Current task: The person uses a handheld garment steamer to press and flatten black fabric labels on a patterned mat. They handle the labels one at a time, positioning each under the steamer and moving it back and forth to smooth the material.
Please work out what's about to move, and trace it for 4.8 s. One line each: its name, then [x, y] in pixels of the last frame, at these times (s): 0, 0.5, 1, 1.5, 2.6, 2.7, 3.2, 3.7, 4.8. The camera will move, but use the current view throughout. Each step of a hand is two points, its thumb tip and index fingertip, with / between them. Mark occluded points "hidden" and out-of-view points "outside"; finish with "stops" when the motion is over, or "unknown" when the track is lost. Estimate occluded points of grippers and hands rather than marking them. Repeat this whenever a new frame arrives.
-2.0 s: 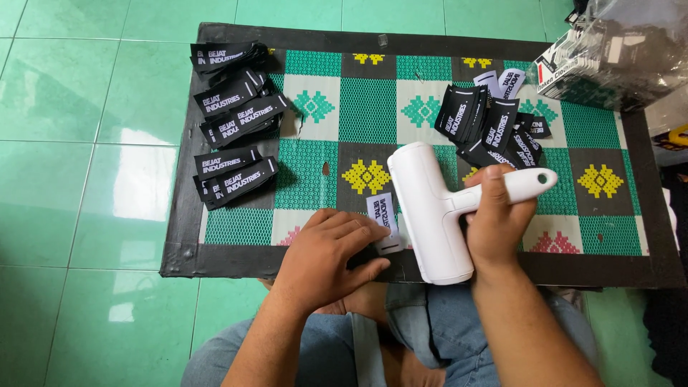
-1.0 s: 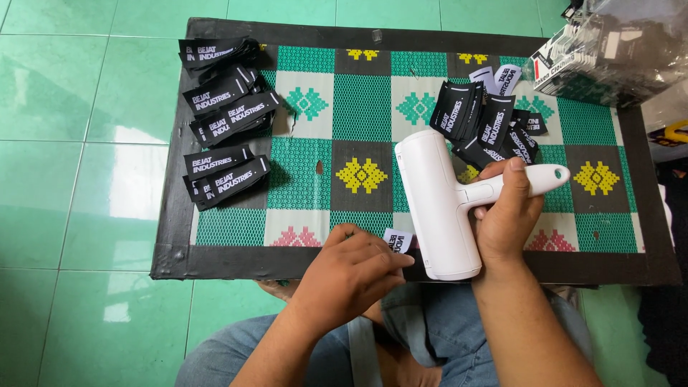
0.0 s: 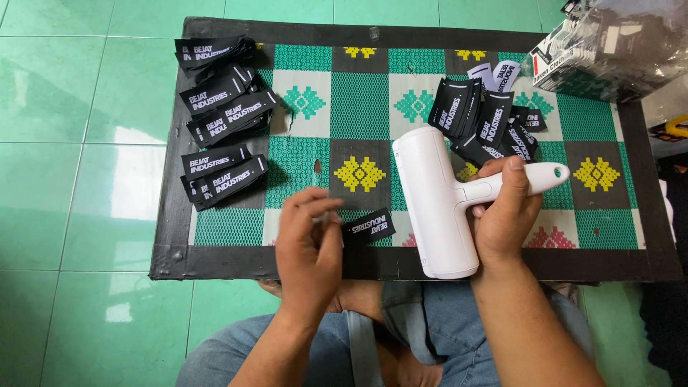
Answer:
white T-shaped handheld roller (steamer): [451, 199] [450, 199] [449, 199] [447, 198] [429, 217] [437, 208] [410, 181] [403, 169] [408, 164]
black fabric label with white lettering: [364, 229] [372, 234] [362, 232] [361, 218] [356, 206] [359, 207] [354, 214] hidden [216, 167]
left hand: [329, 218]/[340, 204] [356, 239]/[361, 236] [371, 248]/[368, 220] [356, 221]/[358, 213] [350, 218]/[355, 214] [350, 218]/[353, 213] [334, 206]/[335, 199] [236, 101]/[238, 79] [167, 141]/[147, 113]
right hand: [516, 160]/[482, 179] [516, 162]/[483, 181] [515, 161]/[484, 180] [512, 160]/[482, 180] [463, 168]/[449, 189] [479, 163]/[465, 185] [445, 135]/[429, 156] [435, 123]/[417, 145] [444, 116]/[422, 139]

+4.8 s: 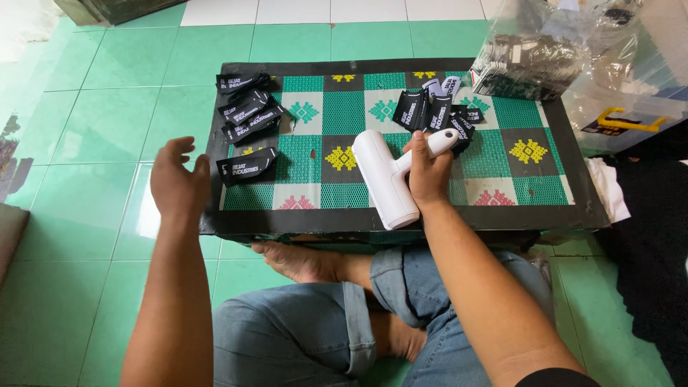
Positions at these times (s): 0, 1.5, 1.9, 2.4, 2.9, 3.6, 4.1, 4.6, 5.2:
white T-shaped handheld roller (steamer): [394, 174] [390, 172] [391, 171] [390, 174] [401, 207] [397, 215] [408, 206] [418, 197] [414, 204]
black fabric label with white lettering: hidden [373, 97] [329, 157] [333, 169] [345, 190] [341, 199] [351, 199] stops
left hand: [204, 161]/[191, 140] [355, 99]/[361, 95] [312, 165]/[304, 138] [324, 206]/[323, 187] [345, 223]/[345, 202] [343, 231]/[343, 209] [344, 235]/[344, 216] stops
right hand: [419, 133]/[405, 153] [413, 134]/[403, 153] [414, 133]/[405, 153] [425, 138]/[409, 153] [436, 163]/[419, 184] [423, 176]/[415, 193] [441, 163]/[431, 188] [450, 155]/[440, 177] [439, 164]/[435, 184]

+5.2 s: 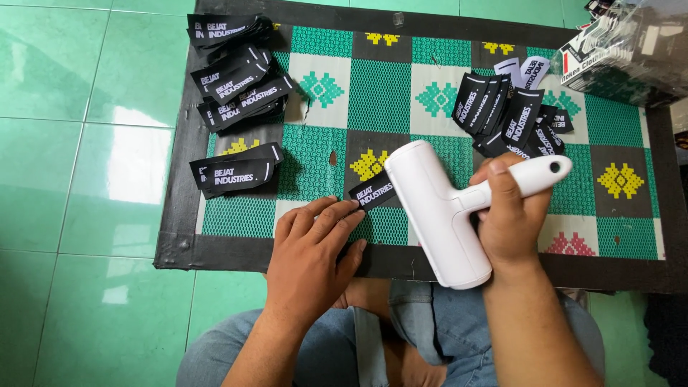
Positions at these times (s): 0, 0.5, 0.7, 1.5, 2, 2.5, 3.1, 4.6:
white T-shaped handheld roller (steamer): [453, 207] [439, 219] [447, 214] [450, 208] [453, 204] [450, 205] [440, 208] [438, 210]
black fabric label with white lettering: [375, 191] [364, 196] [368, 194] [373, 191] [371, 188] [371, 191] [375, 196] [382, 205]
left hand: [361, 239]/[362, 216] [361, 238]/[362, 216] [361, 239]/[362, 216] [360, 238]/[361, 217] [364, 245]/[367, 220] [367, 242]/[360, 216] [380, 247]/[377, 213] [382, 249]/[384, 218]
right hand: [496, 162]/[484, 186] [476, 170]/[461, 196] [486, 163]/[470, 188] [493, 162]/[477, 185] [512, 157]/[484, 183] [509, 164]/[485, 185] [495, 163]/[473, 183] [479, 168]/[464, 185]

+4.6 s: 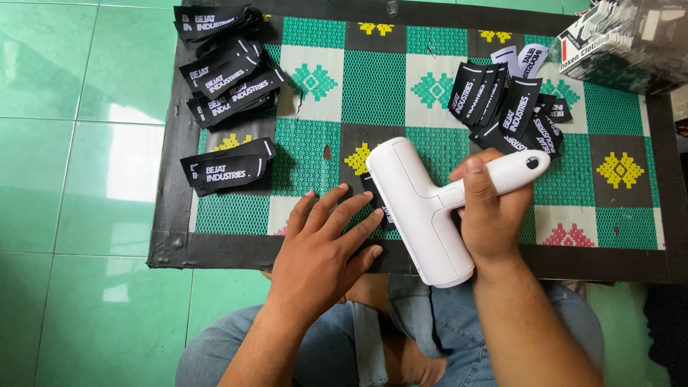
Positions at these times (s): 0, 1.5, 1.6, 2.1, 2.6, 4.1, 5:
right hand: [475, 163]/[461, 180] [479, 161]/[463, 179] [493, 157]/[479, 172] [477, 161]/[465, 179] [474, 164]/[458, 182] [488, 164]/[468, 183] [491, 159]/[476, 175]

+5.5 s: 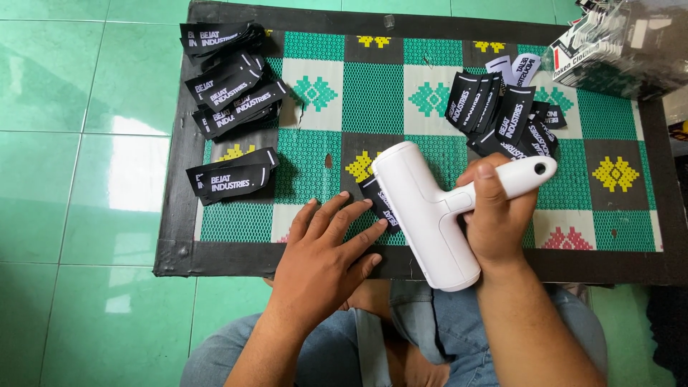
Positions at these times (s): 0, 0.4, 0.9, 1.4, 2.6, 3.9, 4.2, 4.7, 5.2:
white T-shaped handheld roller (steamer): [440, 209] [439, 209] [433, 216] [431, 214] [420, 176] [399, 131] [405, 142] [414, 166] [433, 157]
black fabric label with white lettering: [381, 204] [379, 204] [371, 204] [370, 204] [370, 189] [346, 124] [353, 136] [350, 153] [363, 152]
left hand: [376, 254]/[384, 225] [377, 254]/[383, 225] [376, 254]/[382, 226] [376, 255]/[381, 226] [370, 227]/[362, 190] [350, 172]/[348, 141] [353, 179]/[352, 149] [359, 193]/[359, 175] [356, 189]/[358, 176]
right hand: [485, 168]/[468, 185] [487, 169]/[466, 188] [474, 174]/[454, 191] [472, 171]/[454, 187] [460, 129]/[438, 148] [439, 87]/[414, 107] [455, 100]/[424, 117] [460, 115]/[430, 136] [462, 101]/[447, 126]

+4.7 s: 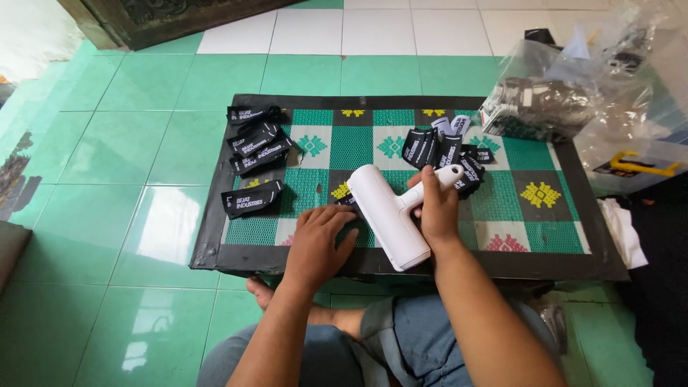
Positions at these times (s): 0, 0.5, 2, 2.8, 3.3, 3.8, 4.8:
white T-shaped handheld roller (steamer): [399, 210] [411, 201] [416, 205] [395, 216] [414, 205] [413, 210] [412, 199]
black fabric label with white lettering: [347, 201] [356, 199] [361, 201] [345, 205] [361, 202] [357, 204] [358, 212]
right hand: [428, 169]/[409, 186] [426, 159]/[419, 178] [432, 164]/[425, 182] [404, 176]/[402, 194] [423, 166]/[419, 186] [421, 171]/[419, 187] [445, 164]/[429, 179]

